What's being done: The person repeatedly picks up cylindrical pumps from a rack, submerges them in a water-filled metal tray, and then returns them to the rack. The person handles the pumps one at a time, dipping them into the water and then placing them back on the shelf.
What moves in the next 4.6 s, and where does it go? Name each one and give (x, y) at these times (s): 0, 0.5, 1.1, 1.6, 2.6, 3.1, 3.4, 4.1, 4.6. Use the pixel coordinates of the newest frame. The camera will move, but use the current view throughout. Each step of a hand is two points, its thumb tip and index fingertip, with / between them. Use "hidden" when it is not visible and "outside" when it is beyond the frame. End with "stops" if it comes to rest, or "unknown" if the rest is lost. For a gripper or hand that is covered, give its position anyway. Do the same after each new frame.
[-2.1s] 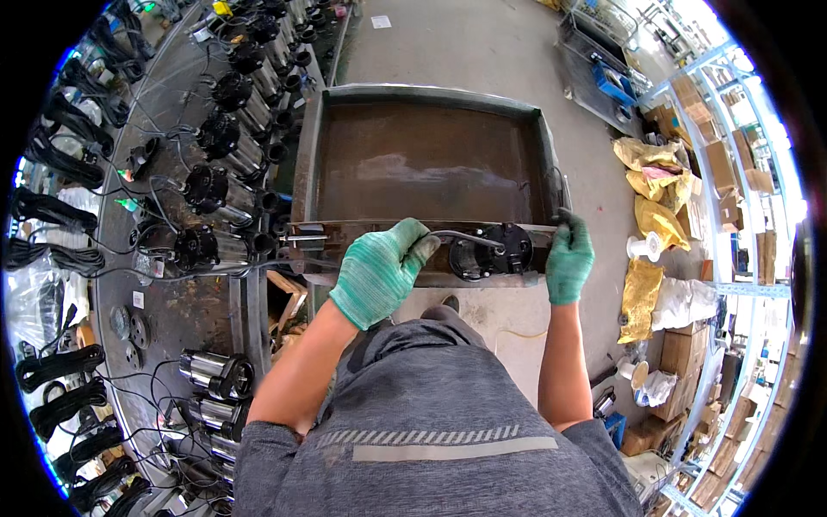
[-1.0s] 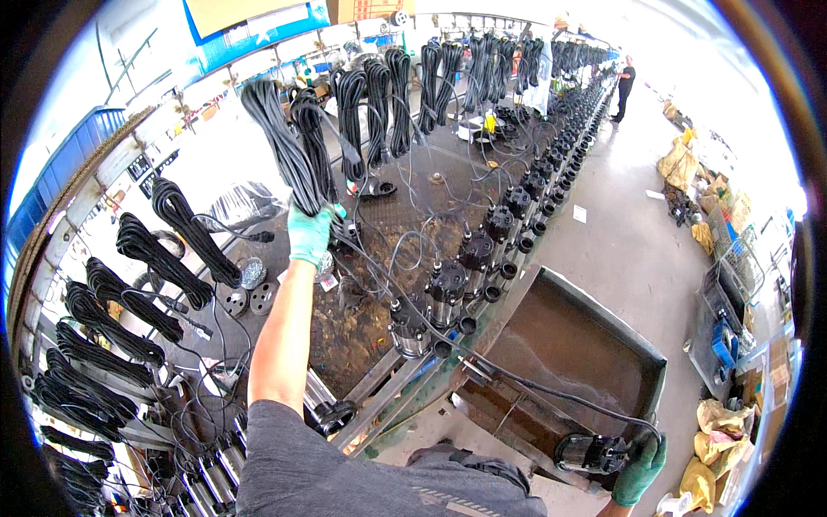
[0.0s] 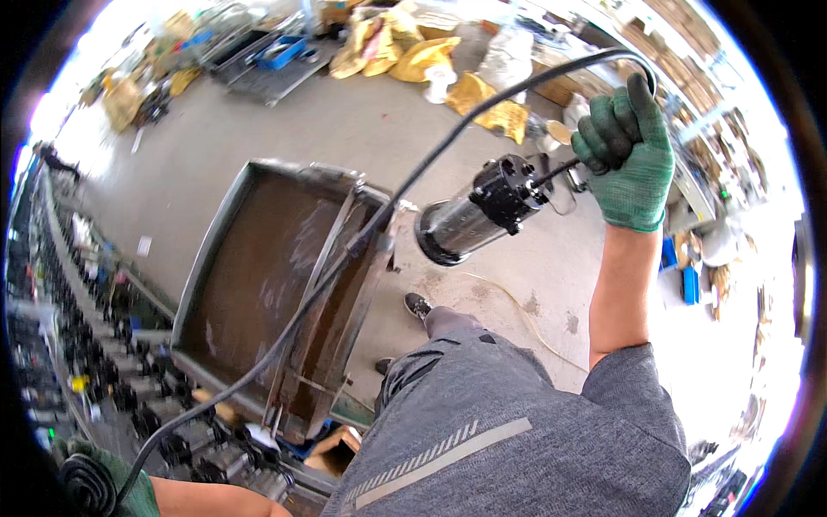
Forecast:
steel and black cylindrical pump: (478, 211) (531, 258) (484, 152) (467, 126) (459, 131) stops
coiled black power cable: hidden hidden (523, 20) (506, 29) (451, 111) (440, 128) stops
steel and black cylindrical pump: (258, 495) (258, 495) (258, 495) (258, 495) (258, 495) (258, 495) (260, 498) (315, 403) (326, 347)
right hand: (636, 89)/(633, 130) (548, 175)/(547, 186) (524, 116)/(524, 115) (499, 117)/(496, 118) (464, 110)/(458, 110) (494, 245)/(495, 253) (465, 258)/(463, 261) (335, 338)/(318, 341) (326, 315)/(315, 302)

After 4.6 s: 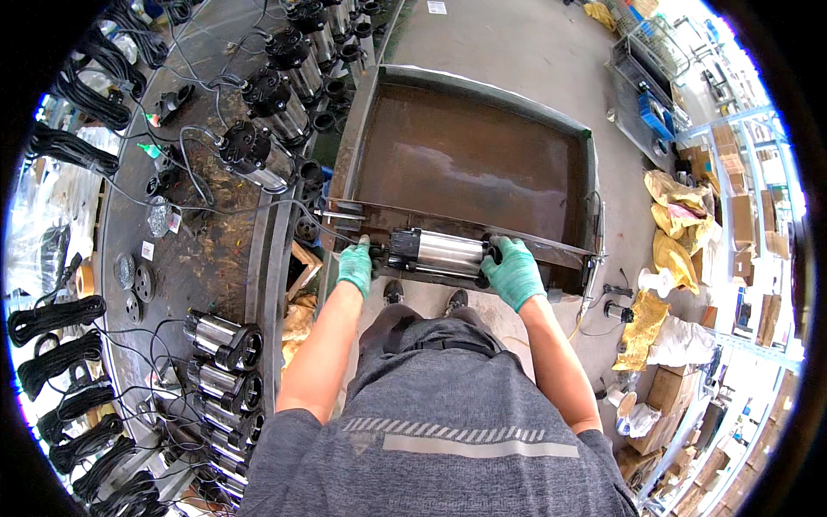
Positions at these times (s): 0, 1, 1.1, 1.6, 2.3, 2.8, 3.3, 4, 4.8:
steel and black cylindrical pump: (439, 253) (427, 245) (426, 243) (415, 246) (423, 247) stops
metal T-handle socket tool: hidden (574, 279) (573, 279) (565, 272) (482, 263) (484, 265) (488, 265) (487, 264) (479, 262)
left hand: (363, 233)/(373, 245) (395, 258)/(371, 235) (393, 257)/(370, 237) (385, 255)/(364, 240) (396, 258)/(372, 239) (403, 258)/(376, 240) (398, 258)/(373, 236) (399, 259)/(376, 238) (392, 255)/(372, 236)
right hand: (489, 258)/(496, 241) (572, 291)/(577, 290) (571, 292)/(575, 290) (573, 287)/(576, 280) (506, 266)/(500, 264) (509, 265)/(500, 266) (518, 254)/(502, 262) (512, 264)/(502, 269) (503, 253)/(491, 257)

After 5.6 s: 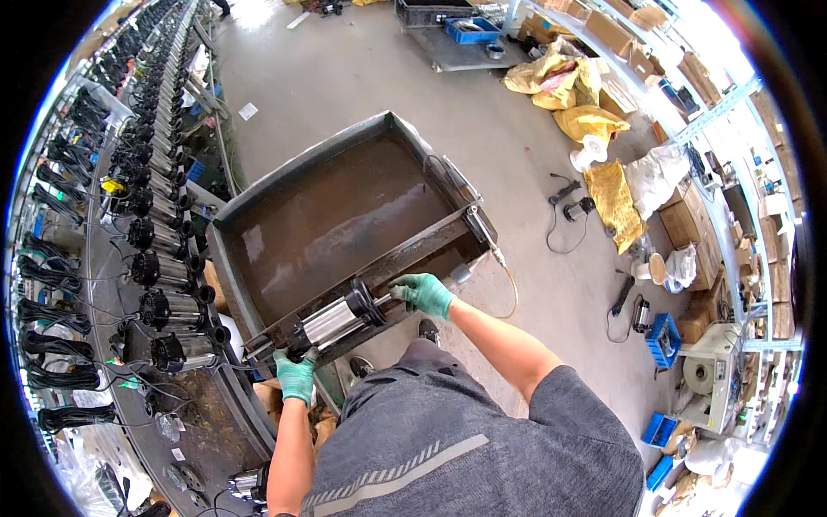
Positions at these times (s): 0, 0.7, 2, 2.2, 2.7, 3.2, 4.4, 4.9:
steel and black cylindrical pump: (333, 321) (335, 321) (338, 324) (337, 322) (335, 323) (348, 317) stops
air nozzle with yellow hose: (485, 230) (490, 237) (434, 304) (435, 304) (482, 224) (467, 207) (481, 230) (481, 230)
thin metal rod tool: hidden hidden hidden hidden hidden (267, 352) (290, 353) (292, 351)
left hand: (316, 350)/(293, 345) (316, 349)/(293, 347) (319, 352)/(295, 350) (319, 351)/(293, 349) (319, 351)/(295, 346) (282, 352)/(271, 346) (273, 355)/(282, 356) (282, 357)/(283, 348)
right hand: (392, 293)/(391, 288) (468, 219)/(481, 211) (415, 272)/(410, 283) (416, 275)/(410, 280) (484, 220)/(486, 217) (443, 220)/(448, 208) (350, 279)/(352, 273) (352, 278)/(353, 273)

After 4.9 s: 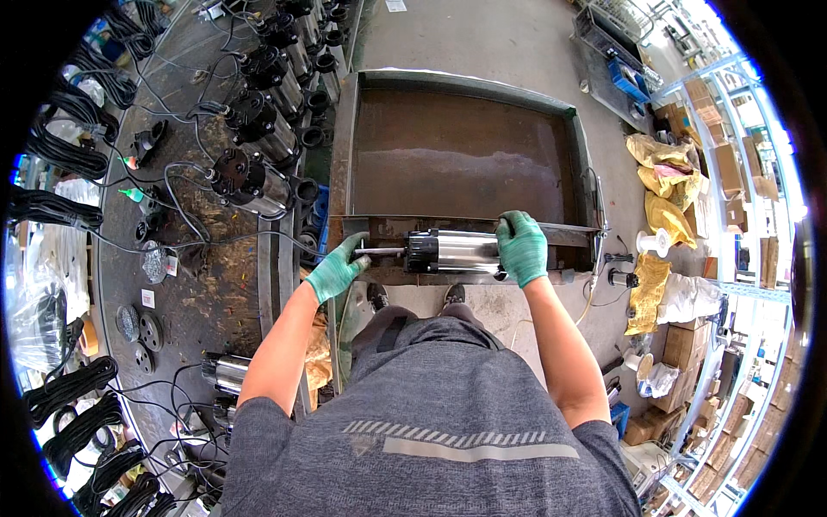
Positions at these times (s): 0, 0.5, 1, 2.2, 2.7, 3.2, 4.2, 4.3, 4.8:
left hand: (367, 252)/(369, 242) (370, 255)/(372, 238) (367, 254)/(369, 237) (365, 251)/(358, 256) (365, 243)/(355, 245) (361, 245)/(364, 245) (361, 259)/(351, 252) (365, 260)/(353, 255) (360, 258)/(359, 250)

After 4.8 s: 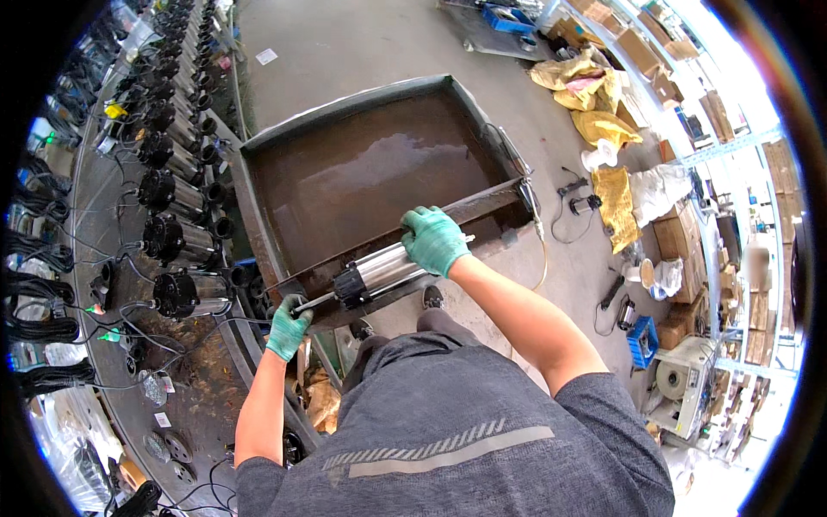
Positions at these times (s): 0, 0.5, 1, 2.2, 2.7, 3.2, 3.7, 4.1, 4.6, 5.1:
air nozzle with yellow hose: (531, 202) (531, 202) (521, 204) (297, 337) (295, 335) (298, 336) (335, 298) (522, 214) (529, 208) (518, 160)
thin metal rod tool: (314, 302) (304, 302) (301, 308) (329, 308) (331, 311) (329, 311) (326, 261) (325, 205) stops
left hand: (310, 313)/(306, 306) (301, 313)/(289, 294) (304, 323)/(288, 311) (280, 305)/(291, 312) (286, 303)/(294, 312) (286, 305)/(293, 313) (278, 264)/(295, 265) (419, 246)/(421, 237) (275, 351)/(266, 346) (280, 333)/(275, 326)
right hand: (407, 232)/(408, 225) (421, 219)/(422, 212) (515, 208)/(511, 211) (410, 240)/(408, 237) (411, 239)/(407, 235) (411, 239)/(405, 234) (417, 274)/(407, 254) (529, 249)/(530, 239) (528, 230)/(535, 225) (424, 255)/(422, 246)

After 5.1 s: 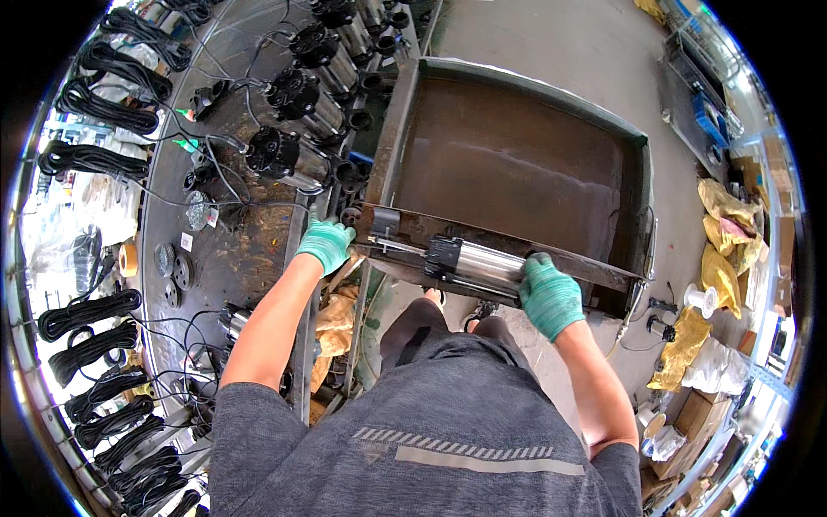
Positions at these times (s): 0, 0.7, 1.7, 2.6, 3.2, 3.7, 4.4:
steel and black cylindrical pump: (485, 268) (549, 200) (513, 188) (509, 191) stops
left hand: (347, 245)/(347, 235) (419, 197)/(407, 195) (418, 180)/(407, 187) (407, 173)/(394, 183) stops
right hand: (524, 282)/(527, 271) (584, 205)/(591, 199) (576, 210)/(578, 198) (615, 232)/(617, 237) stops

